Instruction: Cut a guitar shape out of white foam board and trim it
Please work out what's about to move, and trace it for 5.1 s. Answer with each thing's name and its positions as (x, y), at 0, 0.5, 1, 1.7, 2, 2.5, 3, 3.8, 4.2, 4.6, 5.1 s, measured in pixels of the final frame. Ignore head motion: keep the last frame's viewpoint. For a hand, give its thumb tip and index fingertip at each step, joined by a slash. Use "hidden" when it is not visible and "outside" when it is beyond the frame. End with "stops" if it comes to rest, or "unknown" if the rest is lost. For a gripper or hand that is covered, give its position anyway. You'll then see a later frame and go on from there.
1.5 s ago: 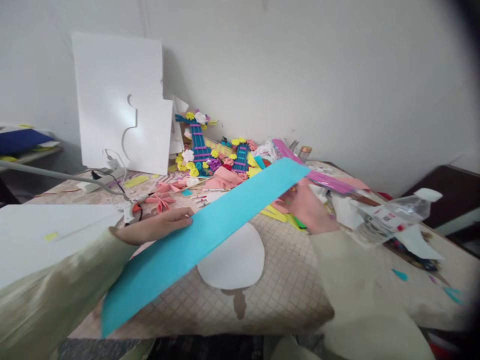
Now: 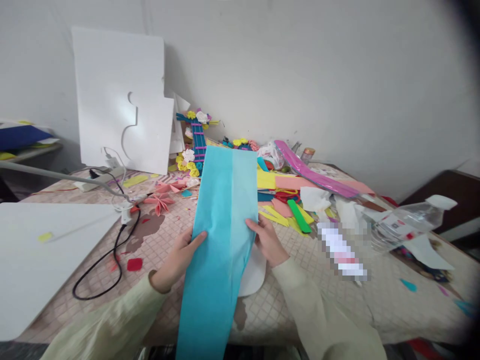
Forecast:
light blue paper sheet: (219, 250) (212, 266) (216, 268) (228, 272) (225, 270) (207, 268) (222, 247) (217, 252) (218, 252) (219, 259) (223, 260)
left hand: (209, 232)/(212, 228) (205, 223)/(206, 219) (202, 225)/(203, 219) (202, 226)/(217, 227) (188, 218)/(216, 221) unknown
right hand: (246, 221)/(245, 214) (231, 240)/(227, 235) (236, 257)/(239, 227) (236, 232)/(233, 234) (236, 225)/(234, 224) (250, 219)/(245, 215) (258, 210)/(255, 209) (256, 263)/(248, 262) (275, 269)/(266, 266) (250, 257)/(244, 241) (251, 268)/(251, 246)

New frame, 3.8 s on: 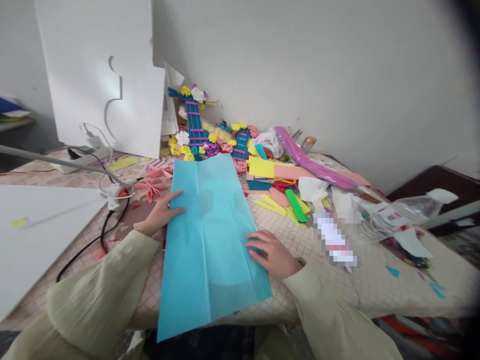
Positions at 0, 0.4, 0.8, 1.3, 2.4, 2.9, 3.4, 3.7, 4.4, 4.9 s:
light blue paper sheet: (211, 240) (213, 240) (214, 247) (218, 248) (216, 247) (213, 245) (206, 248) (195, 243) (193, 248) (197, 247)
left hand: (187, 208)/(184, 192) (188, 209)/(186, 194) (191, 212)/(191, 195) (192, 208)/(189, 191) (188, 192)/(206, 200) unknown
right hand: (252, 252)/(244, 250) (271, 257)/(262, 255) (246, 246)/(240, 230) (247, 256)/(247, 235) unknown

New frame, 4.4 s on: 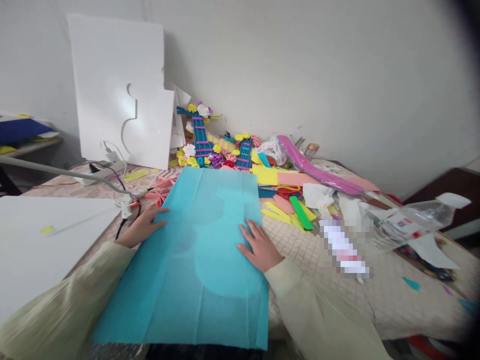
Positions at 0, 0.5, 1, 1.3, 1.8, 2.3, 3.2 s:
light blue paper sheet: (199, 255) (203, 254) (208, 253) (208, 251) (208, 251) stops
left hand: (169, 221)/(170, 211) (194, 247)/(199, 227) (212, 268)/(219, 238) unknown
right hand: (239, 245)/(240, 226) (241, 259)/(242, 234) (262, 246)/(259, 232) (266, 256)/(270, 239) (266, 266)/(265, 249) (276, 265)/(270, 250) (274, 257)/(264, 246)

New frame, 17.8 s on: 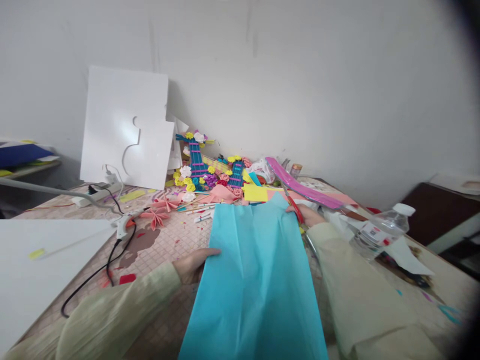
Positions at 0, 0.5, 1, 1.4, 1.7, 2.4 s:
light blue paper sheet: (253, 285) (243, 261) (239, 260) (239, 256) (237, 243) (239, 240)
red and yellow scissors: hidden (282, 196) (295, 208) (310, 223) (344, 277) hidden
left hand: (225, 249)/(229, 257) (213, 220)/(216, 215) (209, 212)/(212, 209) (217, 199)/(218, 194) (212, 188)/(213, 185) (193, 276)/(194, 257)

